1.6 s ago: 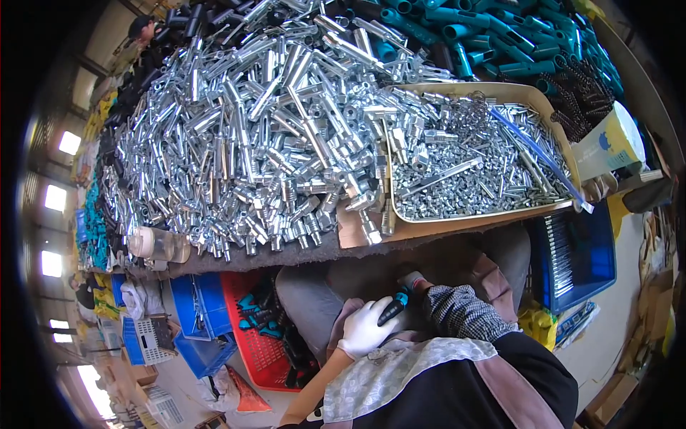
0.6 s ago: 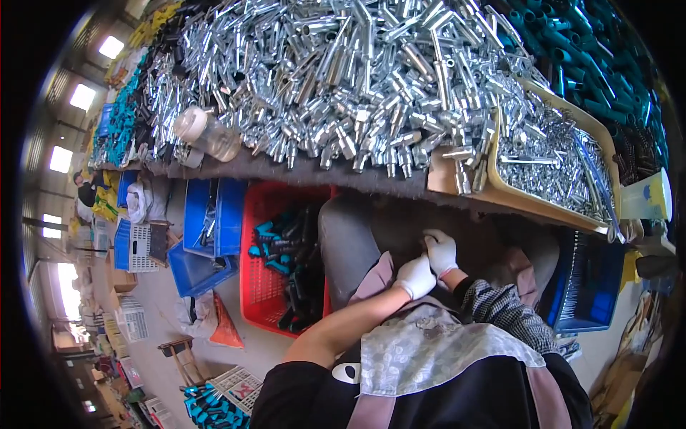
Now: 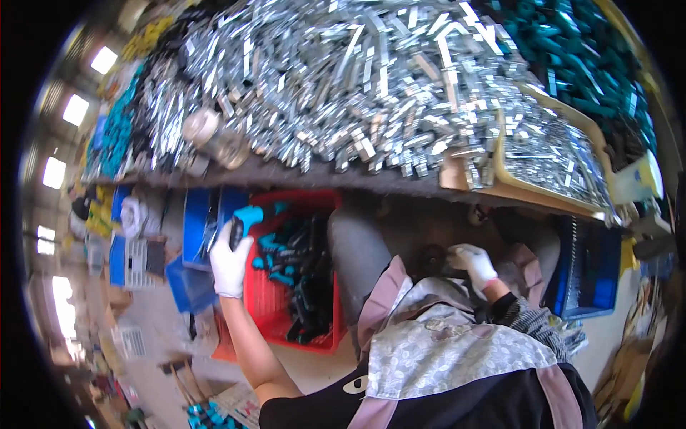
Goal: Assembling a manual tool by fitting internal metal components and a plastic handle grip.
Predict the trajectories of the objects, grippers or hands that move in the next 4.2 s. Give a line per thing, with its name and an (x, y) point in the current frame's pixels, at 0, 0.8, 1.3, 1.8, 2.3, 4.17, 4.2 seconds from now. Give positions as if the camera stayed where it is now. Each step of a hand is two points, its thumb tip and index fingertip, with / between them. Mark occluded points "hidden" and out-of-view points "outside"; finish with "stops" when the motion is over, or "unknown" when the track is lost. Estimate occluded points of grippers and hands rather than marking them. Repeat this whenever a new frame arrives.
silver metal tube body: (473, 172) (473, 172) (473, 172) (470, 186) (454, 194) (457, 267) (456, 267)
left hand: (247, 239)/(235, 221) (327, 238)/(326, 224) (476, 216)/(478, 200) (439, 177)/(447, 174) (415, 196)/(424, 185) (471, 282)/(472, 261) (469, 282)/(470, 260)
right hand: (458, 249)/(449, 249) (536, 117)/(530, 108) (530, 63)/(535, 62) (521, 61)/(519, 62) (558, 78)/(551, 79) (551, 107)/(552, 109) (556, 105)/(556, 107)

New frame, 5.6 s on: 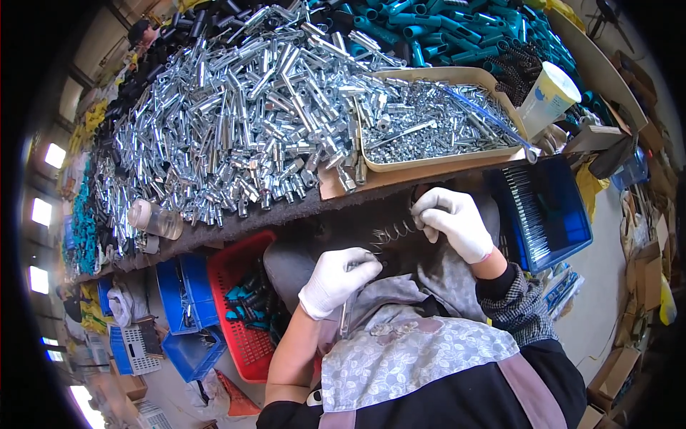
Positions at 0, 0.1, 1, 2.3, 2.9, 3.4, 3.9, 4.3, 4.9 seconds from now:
silver metal tube body: (347, 306) (344, 305) (339, 300) (336, 311) (331, 307) (332, 306) (338, 309) (345, 264) (388, 269)
coil spring: (381, 238) (374, 234) (352, 228) (342, 233) (341, 235) (350, 232) (357, 240) (392, 242) hidden
coil spring: (403, 228) (396, 224) (366, 238) (367, 234) (360, 240) hidden hidden hidden hidden
left hand: (374, 266)/(374, 264) (370, 265)/(372, 267) (329, 238)/(357, 259) (321, 255)/(353, 272) (315, 248)/(346, 262) (325, 242)/(354, 266) (352, 266)/(366, 274) (300, 232)/(320, 226) (383, 282)/(389, 255)
right hand: (425, 214)/(415, 215) (425, 215)/(415, 211) (393, 264)/(378, 251) (401, 223)/(373, 202) (388, 254)/(376, 241) (391, 294)/(389, 281) (439, 168)/(441, 151) (414, 237)/(407, 226) (411, 252)/(405, 264)

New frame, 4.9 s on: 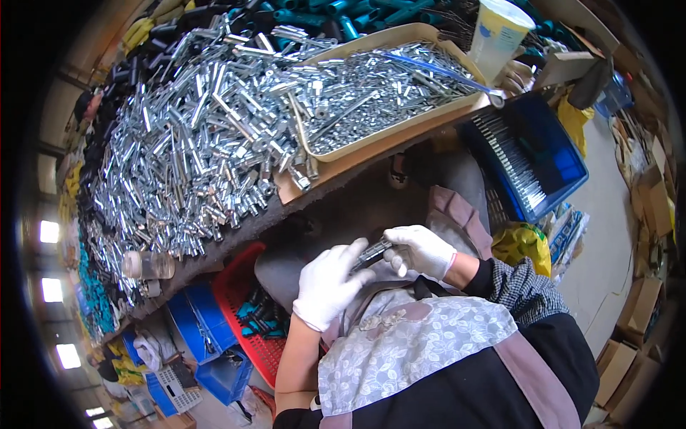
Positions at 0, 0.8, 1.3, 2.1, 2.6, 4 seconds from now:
silver metal tube body: (368, 256) (375, 252) (375, 246) (319, 250) (322, 260) (352, 281)
thin metal plunger rod: hidden hidden hidden (359, 242) (359, 253) (381, 254)
left hand: (366, 271)/(364, 243) (373, 266)/(365, 251) (376, 260)/(366, 245) (324, 265)/(313, 251) (325, 272)/(315, 258) (359, 290)/(351, 274)
right hand: (388, 234)/(385, 246) (499, 145)/(494, 140) (499, 143)/(498, 139) (370, 245)/(359, 236) (366, 249)/(366, 248) (377, 266)/(377, 252)

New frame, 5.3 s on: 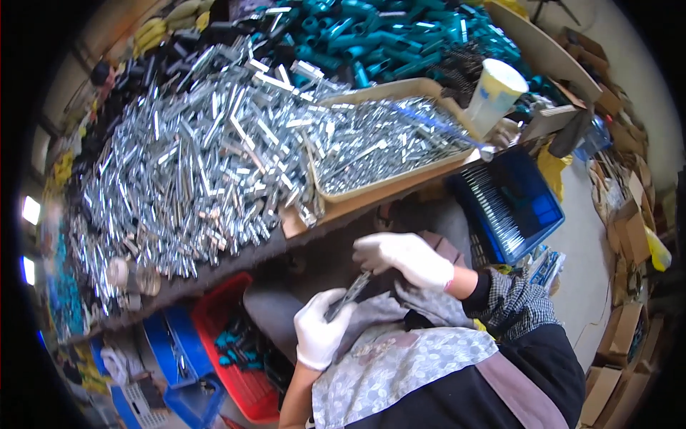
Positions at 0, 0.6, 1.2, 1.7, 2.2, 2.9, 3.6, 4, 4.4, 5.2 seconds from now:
silver metal tube body: (349, 296) (345, 287) (338, 281) (352, 291) (348, 320) hidden hidden hidden hidden hidden
teal plastic handle sleeve: hidden hidden hidden (410, 302) (380, 301) (381, 315) (390, 295) (372, 291) (360, 297) (370, 323)
left hand: (351, 306)/(343, 294) (347, 299)/(337, 288) (341, 292)/(331, 282) (354, 304)/(345, 290) (368, 327)/(353, 303) (375, 335)/(366, 311) (386, 314)/(379, 288) (371, 312)/(358, 285) (359, 317)/(345, 294) (380, 332)/(368, 320)
right hand: (382, 244)/(363, 242) (385, 62)/(385, 63) (377, 46)/(383, 42) (405, 310)/(399, 299) (393, 309)/(386, 285) (383, 313)/(379, 309) (389, 254)/(382, 248) (413, 130)/(414, 129) (383, 275)/(377, 272) (365, 315)/(364, 309)

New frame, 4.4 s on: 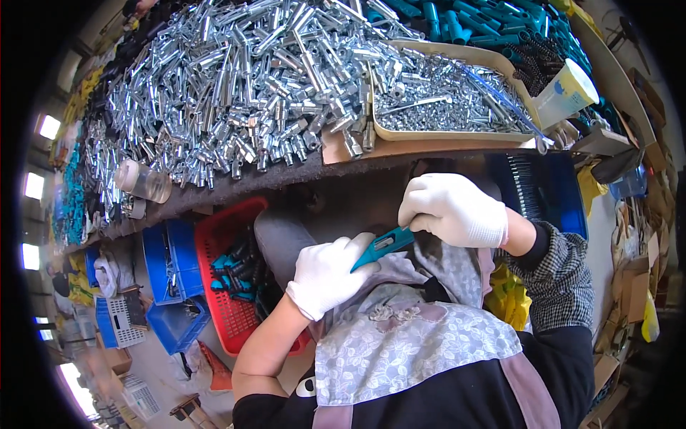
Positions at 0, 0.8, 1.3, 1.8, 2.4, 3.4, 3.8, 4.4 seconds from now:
teal plastic handle sleeve: (384, 247) (387, 277) (377, 269) (382, 269) (374, 239) (379, 236) (384, 240) (392, 246)
left hand: (375, 268)/(367, 240) (393, 291)/(384, 274) (385, 280)/(378, 254) (388, 279)/(383, 257) (369, 259)/(363, 230) (371, 256)/(367, 226) unknown
right hand: (416, 229)/(410, 224) (389, 267)/(388, 259) (396, 262)/(394, 261) (401, 266)/(406, 247) (424, 139)/(425, 139) (410, 126)/(426, 123) (420, 104)/(420, 104) (391, 233)/(388, 227)

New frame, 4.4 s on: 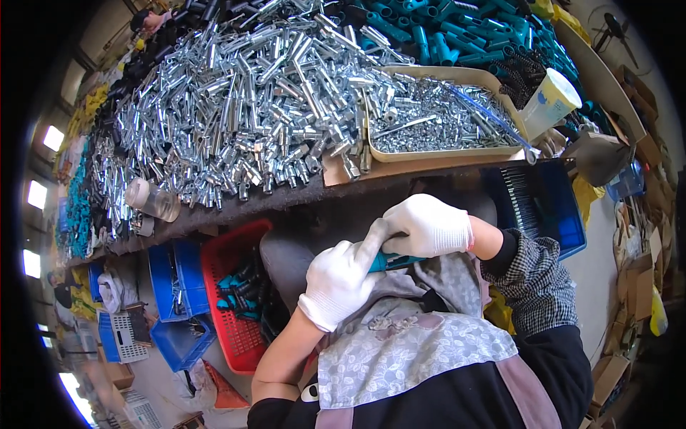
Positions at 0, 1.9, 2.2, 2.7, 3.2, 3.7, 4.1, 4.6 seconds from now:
silver metal tube body: hidden hidden (359, 268) (353, 268) (341, 273) (355, 277) (365, 303) (366, 303)
teal plastic handle sleeve: (390, 261) (364, 222) (362, 210) (367, 213) (332, 211) (366, 221) (389, 255) (389, 251)
black plastic grip cap: hidden hidden hidden hidden hidden (407, 150) (420, 205) (426, 189)
left hand: (377, 273)/(380, 219) (363, 247)/(355, 223) (361, 236)/(357, 210) (365, 242)/(356, 214) (314, 236)/(340, 216) (352, 239)/(367, 220) (384, 273)/(388, 252) (380, 270)/(382, 247)
right hand: (388, 248)/(386, 243) (405, 185)/(406, 181) (376, 228)/(380, 220) (366, 226)/(366, 212) (376, 64)/(376, 57) (424, 149)/(414, 118) (446, 206)/(423, 181) (450, 191)/(422, 164)

